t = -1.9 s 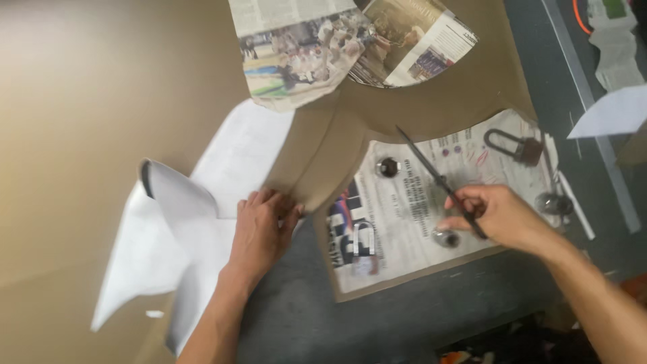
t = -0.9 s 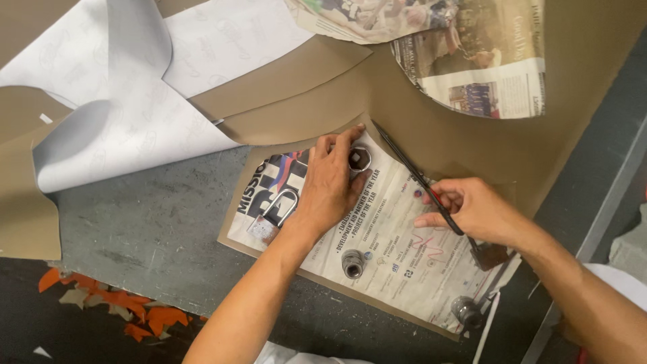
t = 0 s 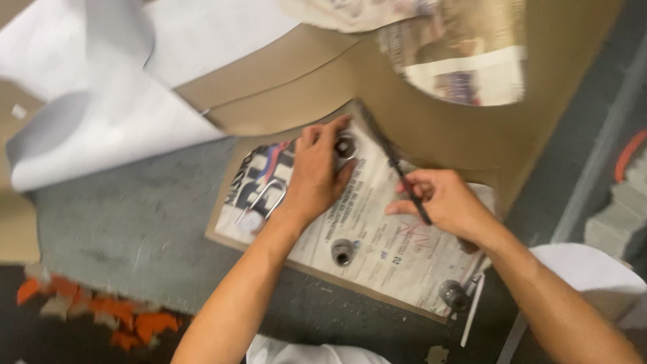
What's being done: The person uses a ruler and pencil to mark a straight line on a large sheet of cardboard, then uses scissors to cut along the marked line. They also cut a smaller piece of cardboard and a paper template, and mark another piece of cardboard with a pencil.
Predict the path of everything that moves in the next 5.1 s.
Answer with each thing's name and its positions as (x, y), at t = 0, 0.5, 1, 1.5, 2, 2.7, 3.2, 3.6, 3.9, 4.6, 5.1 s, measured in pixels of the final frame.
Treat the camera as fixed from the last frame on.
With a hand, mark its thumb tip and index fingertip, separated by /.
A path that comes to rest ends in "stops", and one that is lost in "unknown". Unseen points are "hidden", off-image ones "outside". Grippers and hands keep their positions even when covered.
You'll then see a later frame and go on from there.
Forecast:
red and black handled scissors: (402, 178) (517, 269) (524, 278) (544, 268) stops
white pencil: (472, 310) (472, 310) (472, 310) (506, 263) (517, 272) stops
newspaper template with red writing: (359, 217) (359, 217) (359, 217) (378, 180) (373, 174) (361, 197) (360, 210) stops
tan cut panel with white backing: (329, 278) (329, 278) (329, 278) (354, 236) (350, 233) (343, 256) (342, 269) stops
small chrome socket: (343, 253) (343, 253) (343, 253) (343, 253) (343, 253) (343, 253) (343, 253) (343, 253) (343, 253) (343, 253) (396, 259)
dark metal socket: (455, 295) (455, 295) (455, 295) (455, 295) (455, 295) (455, 295) (455, 295) (455, 295) (455, 295) (455, 295) (469, 304)
left hand: (351, 165)/(346, 118) (307, 171)/(297, 142) (266, 176)/(249, 160) (270, 172)/(259, 171) (268, 180)/(253, 175) (257, 198)/(244, 194) (256, 212)/(245, 197) (357, 243)/(362, 224) (492, 249)/(488, 209) (485, 241)/(483, 207) (419, 252)/(411, 229)
right hand: (389, 213)/(396, 198) (494, 300)/(524, 287) (516, 305)/(550, 294) (502, 286)/(515, 273) (463, 269)/(471, 262) (436, 295)/(436, 297) (451, 321)/(457, 316) (459, 304)/(468, 290) (470, 306)/(481, 292) (527, 294)/(530, 278) (469, 313)/(464, 297)

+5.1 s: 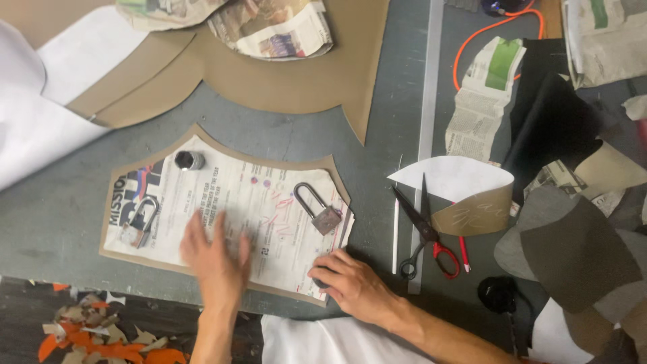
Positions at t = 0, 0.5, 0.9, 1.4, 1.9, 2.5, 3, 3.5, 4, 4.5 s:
newspaper template with red writing: (231, 217) (231, 217) (231, 217) (231, 217) (231, 217) (231, 217) (231, 217) (227, 204) (247, 201) (364, 162)
rusty brown padlock: (319, 211) (319, 211) (319, 211) (356, 172) (398, 149) (386, 149) stops
silver padlock: (139, 225) (139, 225) (139, 225) (168, 192) (351, 223) (381, 210) stops
wide chrome socket: (188, 160) (188, 160) (188, 160) (188, 160) (188, 160) (202, 143) (361, 125) (368, 97) stops
small chrome socket: (242, 245) (284, 240) (386, 245) stops
dark metal socket: (321, 278) (379, 189) (391, 184) (403, 179) stops
left hand: (245, 236)/(222, 213) (282, 258)/(276, 236) (369, 262)/(363, 235) (184, 204)/(163, 193) (362, 235)/(347, 215) (221, 157)/(194, 133) (370, 138)/(366, 115) (283, 189)/(241, 165) (246, 222)/(227, 202) (377, 254)/(375, 214)
right hand: (323, 288)/(309, 272) (376, 201)/(374, 176) (361, 207)/(356, 182) (366, 206)/(354, 187) (403, 185)/(399, 166) (427, 210)/(432, 190) (432, 215)/(437, 196) (424, 224)/(428, 206) (359, 217)/(357, 197) (407, 185)/(403, 161)

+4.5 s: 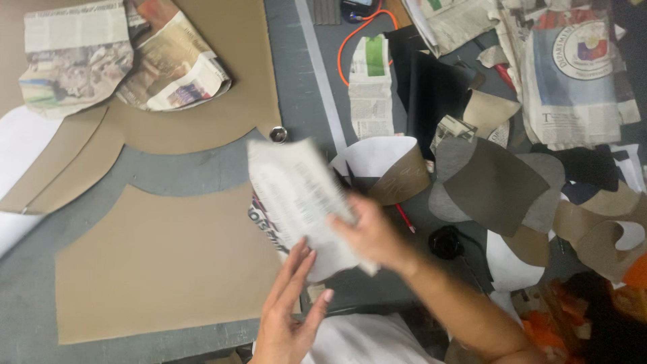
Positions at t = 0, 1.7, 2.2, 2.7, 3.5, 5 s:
newspaper template with red writing: (303, 207) (585, 76) (548, 93) (488, 118) stops
tan cut panel with white backing: (172, 263) (172, 263) (241, 220) (202, 264) (159, 257) (140, 257)
left hand: (321, 289)/(308, 253) (271, 260)/(243, 246) (332, 246)/(325, 238) (233, 281)/(232, 280) (151, 280)/(141, 264) (116, 255)/(137, 230)
right hand: (332, 219)/(325, 199) (583, 89)/(598, 81) (571, 96)/(579, 80) (430, 171)/(431, 144) (207, 234)/(200, 210) (200, 281)/(204, 249)

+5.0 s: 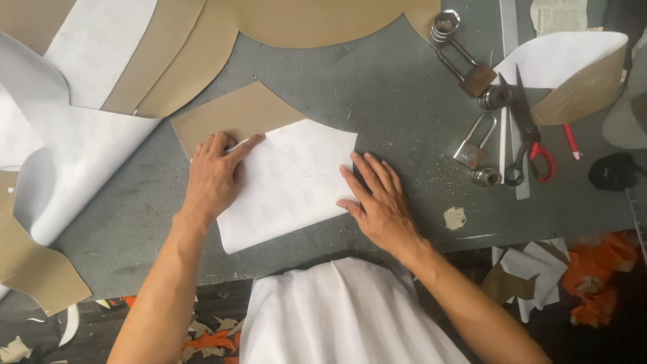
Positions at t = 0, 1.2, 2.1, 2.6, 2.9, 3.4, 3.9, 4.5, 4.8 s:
red and black handled scissors: (528, 129) (528, 129) (528, 129) (528, 129) (534, 143) (529, 152) (531, 213) (323, 239) (324, 237)
tan cut panel with white backing: (271, 170) (271, 165) (266, 159) (257, 154) (257, 154) (257, 154) (243, 155) (237, 154) (238, 156)
left hand: (237, 164)/(262, 136) (236, 161)/(263, 132) (330, 173)/(335, 146) (330, 175)/(343, 143) (333, 173)/(342, 143) (333, 172)/(343, 135) (341, 186)/(336, 134) (327, 195)/(316, 131) (326, 197)/(320, 131)
right hand: (340, 203)/(344, 166) (335, 203)/(335, 167) (333, 199)/(335, 164) (477, 185)/(490, 165) (510, 181)/(529, 162) (505, 197)/(530, 161) (497, 242)/(532, 203) (296, 272)/(311, 262) (295, 266)/(309, 265)

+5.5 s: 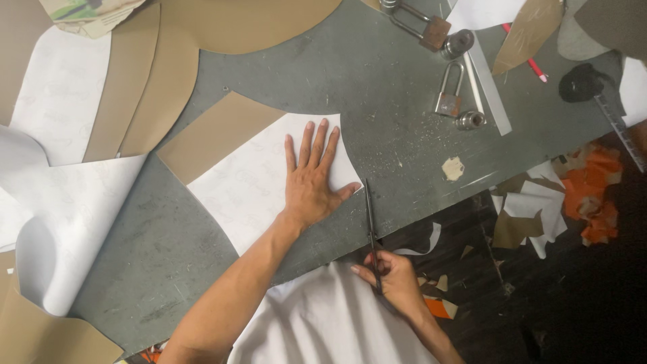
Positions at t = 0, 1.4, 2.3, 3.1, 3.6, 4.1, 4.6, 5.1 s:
red and black handled scissors: (372, 233) (370, 239) (366, 238) (439, 210) (484, 159) (498, 148) stops
white pencil: (473, 85) (473, 85) (473, 85) (473, 85) (473, 85) (536, 103) (535, 74) (533, 134)
tan cut panel with white backing: (263, 167) (262, 168) (261, 168) (277, 163) (265, 182) (293, 181) (348, 184) (354, 183)
left hand: (358, 191)/(334, 130) (361, 188)/(332, 129) (359, 189)/(331, 132) (326, 254)/(360, 200) (333, 215)/(322, 192) (342, 198)/(325, 166) (377, 236)/(377, 204) (351, 212)/(350, 194)
right hand: (355, 271)/(364, 269) (354, 278)/(361, 270) (348, 278)/(354, 274) (404, 233)/(409, 230) (455, 191)/(478, 168) (521, 107)/(530, 101) (520, 95)/(525, 81) (517, 122)/(519, 90)

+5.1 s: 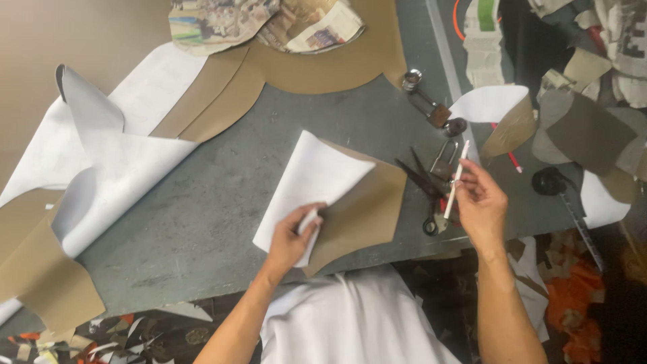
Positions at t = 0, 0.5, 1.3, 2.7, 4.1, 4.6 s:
white pencil: (457, 180) (399, 205) (343, 224) (366, 222) (394, 216) (437, 199)
tan cut panel with white backing: (329, 202) (314, 175) (319, 173) (319, 173) (319, 173) (313, 170)
left hand: (320, 221)/(323, 208) (205, 217)/(204, 207) (265, 221)/(252, 194) (310, 233)/(301, 185) (307, 233)/(301, 186) (242, 196)/(231, 177)
right hand: (457, 184)/(461, 162) (386, 190)/(381, 191) (328, 217)/(326, 205) (351, 217)/(348, 210) (379, 211)/(378, 205) (434, 179)/(438, 169)

